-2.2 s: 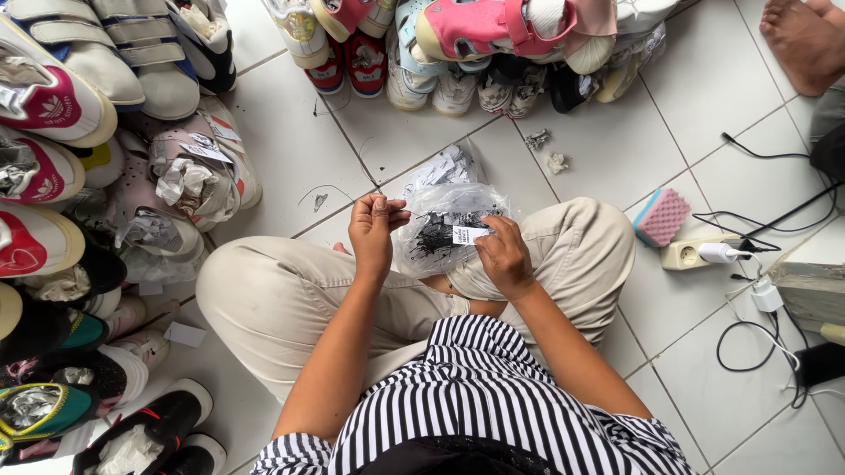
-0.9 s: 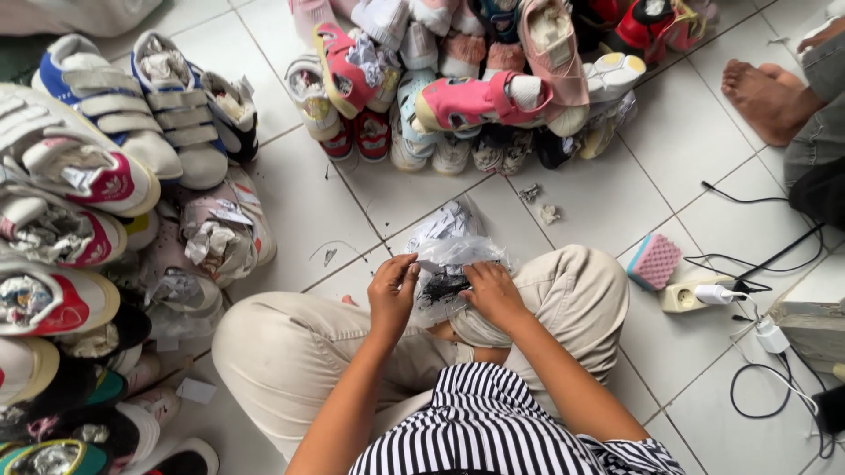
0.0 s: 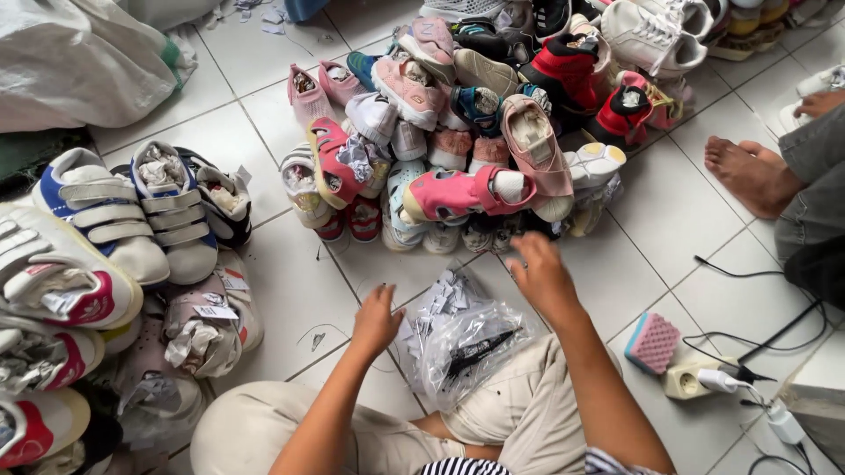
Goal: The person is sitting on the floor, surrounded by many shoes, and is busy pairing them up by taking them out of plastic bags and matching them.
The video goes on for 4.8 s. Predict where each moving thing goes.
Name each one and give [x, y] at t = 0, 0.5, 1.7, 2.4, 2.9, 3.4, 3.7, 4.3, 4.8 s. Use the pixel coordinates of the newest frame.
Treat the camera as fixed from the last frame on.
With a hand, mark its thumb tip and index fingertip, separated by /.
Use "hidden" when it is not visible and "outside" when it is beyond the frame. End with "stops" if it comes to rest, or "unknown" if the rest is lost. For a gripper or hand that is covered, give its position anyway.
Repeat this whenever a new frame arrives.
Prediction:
pink sandal with crumpled paper stuffing: [337, 161] [336, 151] [340, 324] [325, 326] stops
pink sandal with smooth white stuffing: [467, 194] [464, 188] [379, 319] [374, 321] [374, 325] [375, 323] [401, 333] [391, 344] [391, 344]
white barcode tag: hidden hidden hidden [399, 315] [402, 310] [419, 308] [431, 306] [415, 378] [411, 367]
left hand: [401, 309]/[394, 285] [346, 200]/[338, 173] [388, 373]/[362, 369] [363, 360]/[349, 350] [392, 360]/[367, 328] [378, 349]/[363, 335] [396, 361]/[386, 348] [411, 353]/[416, 338] [395, 341]/[404, 336]
right hand: [510, 263]/[513, 240] [512, 207]/[515, 202] [380, 374]/[395, 374] [378, 380]/[384, 379] [411, 304]/[406, 293] [425, 300]/[428, 296] [440, 301]/[448, 300] [411, 352]/[415, 349] [419, 354]/[420, 349]

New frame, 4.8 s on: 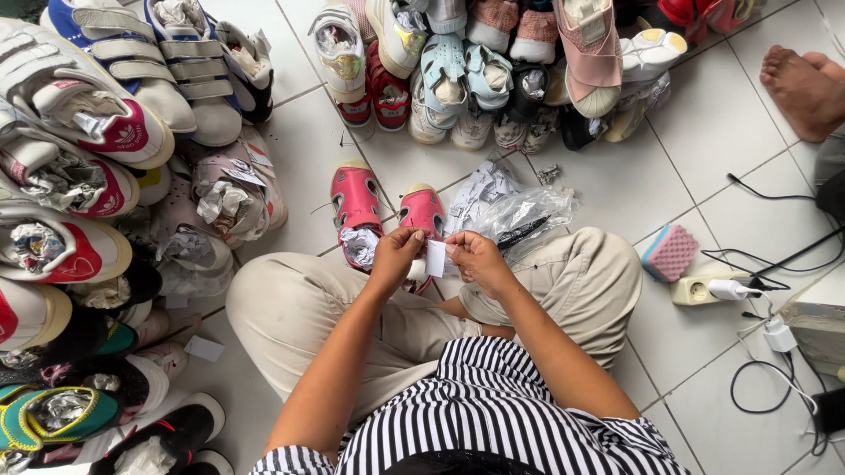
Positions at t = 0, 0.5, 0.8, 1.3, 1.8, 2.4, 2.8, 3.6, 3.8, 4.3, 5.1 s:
white barcode tag: [436, 257] [449, 262] [448, 231] [432, 240] [433, 240] hidden hidden [430, 237] [438, 226] [451, 232] [429, 237]
thin black tag fastener: [430, 239] [405, 228] [425, 236] [423, 234] [420, 230] hidden hidden [421, 227] [426, 223] [425, 218] [420, 227]
left hand: [421, 233]/[429, 230] [413, 230]/[413, 223] [421, 229]/[417, 230] [428, 234]/[425, 232] [415, 231]/[413, 230] [415, 250]/[410, 237] [413, 254]/[412, 235] [417, 228]/[420, 226] [417, 227]/[421, 222] [407, 225]/[411, 218] [414, 236]/[417, 231]
right hand: [445, 245]/[445, 242] [457, 259]/[449, 252] [458, 238]/[452, 231] [429, 235]/[427, 233] [425, 227]/[424, 228] [436, 237]/[435, 234] [434, 238]/[432, 236] [426, 232]/[422, 228] [433, 221]/[426, 227] [449, 209]/[444, 208] [425, 226]/[422, 222]

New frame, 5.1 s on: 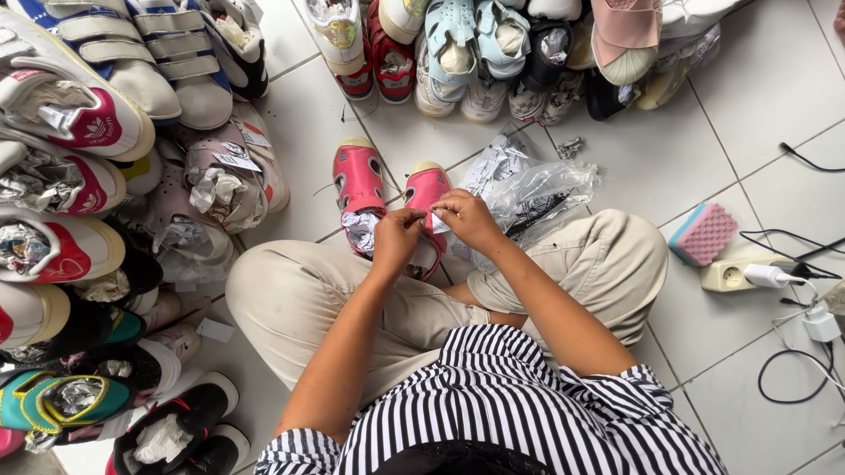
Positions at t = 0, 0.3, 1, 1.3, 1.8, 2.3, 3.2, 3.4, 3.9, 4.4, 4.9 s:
left hand: [422, 220]/[426, 215] [422, 217]/[423, 210] [418, 238]/[417, 223] [419, 240]/[418, 225] [417, 238]/[419, 223] [416, 241]/[409, 238] [413, 232]/[407, 233] [419, 231]/[413, 228] [426, 216]/[424, 217] [429, 223]/[423, 210] [428, 223]/[423, 210]
right hand: [434, 210]/[431, 206] [430, 217]/[427, 213] [446, 211]/[445, 216] [443, 208]/[444, 215] [435, 216]/[437, 222] [430, 219]/[434, 221] [432, 216]/[432, 215] [433, 224]/[427, 216] [438, 220]/[436, 212] stops

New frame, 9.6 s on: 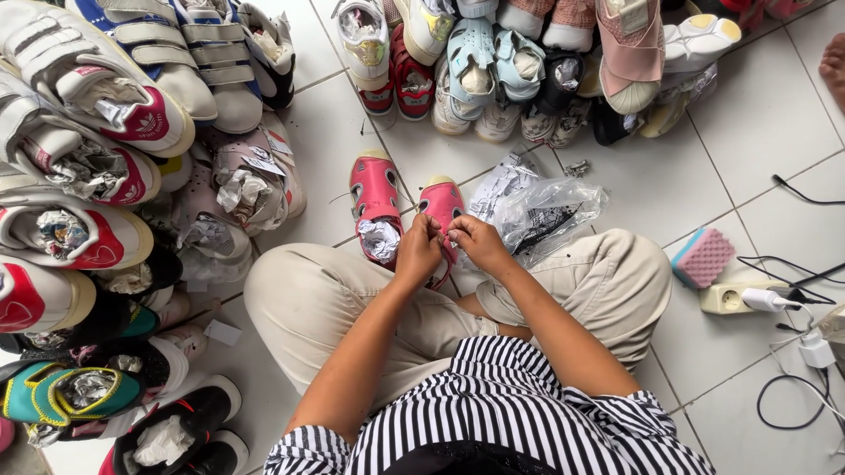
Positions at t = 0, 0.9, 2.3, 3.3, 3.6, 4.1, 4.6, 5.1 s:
pink sandal with crumpled paper stuffing: [376, 206] [378, 197] [381, 175] outside outside outside hidden hidden
pink sandal with smooth white stuffing: [441, 222] [441, 222] [450, 196] outside outside outside [139, 432] [139, 432]
white barcode tag: hidden [453, 235] hidden [131, 464] outside outside hidden hidden
left hand: [437, 239]/[436, 229] [388, 224]/[376, 207] [415, 241]/[370, 208] outside outside outside [287, 430]/[246, 433] [499, 206]/[509, 178]
right hand: [451, 231]/[448, 230] [465, 236]/[464, 236] [457, 248]/[477, 207] [212, 444]/[169, 429] [193, 430]/[164, 427] [204, 448]/[184, 421] [417, 273]/[408, 264] [564, 191]/[557, 184]

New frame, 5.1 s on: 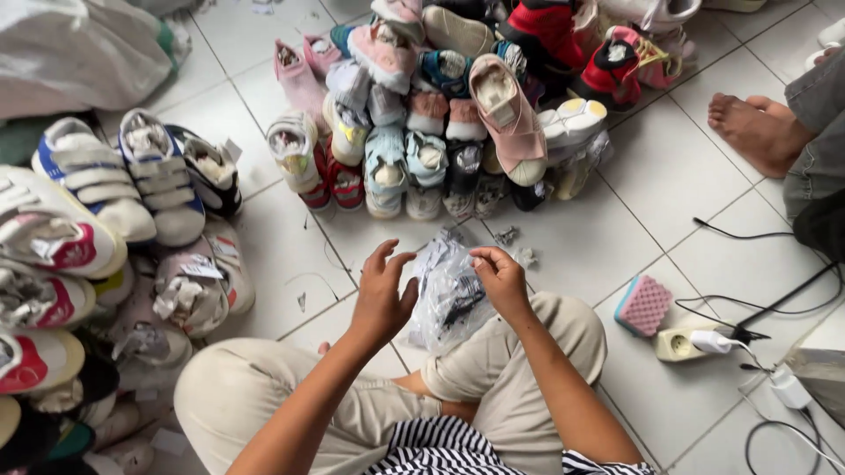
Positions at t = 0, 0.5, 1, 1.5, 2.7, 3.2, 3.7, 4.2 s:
light blue toddler sandal (left shoe): [385, 162] [387, 163] [374, 212] [357, 293] [361, 290] [359, 279] [359, 280] [365, 268]
light blue toddler sandal (right shoe): [425, 160] [426, 165] [420, 203] [396, 285] [398, 274] stops
small crumpled newspaper wad: [506, 236] [506, 236] [506, 236] [506, 236] [548, 216] [363, 302] hidden hidden
left hand: [412, 281]/[413, 256] [391, 205]/[392, 193] [373, 256]/[365, 250] [361, 342]/[364, 332] [345, 287]/[342, 283] [351, 305]/[343, 297] [370, 305]/[350, 293] [369, 297]/[354, 283]
right hand: [478, 259]/[471, 253] [431, 195]/[436, 181] [415, 258]/[433, 244] [398, 333]/[400, 304] [549, 217]/[552, 207] [372, 308]/[365, 300] [375, 306]/[381, 294] [386, 289]/[378, 273]

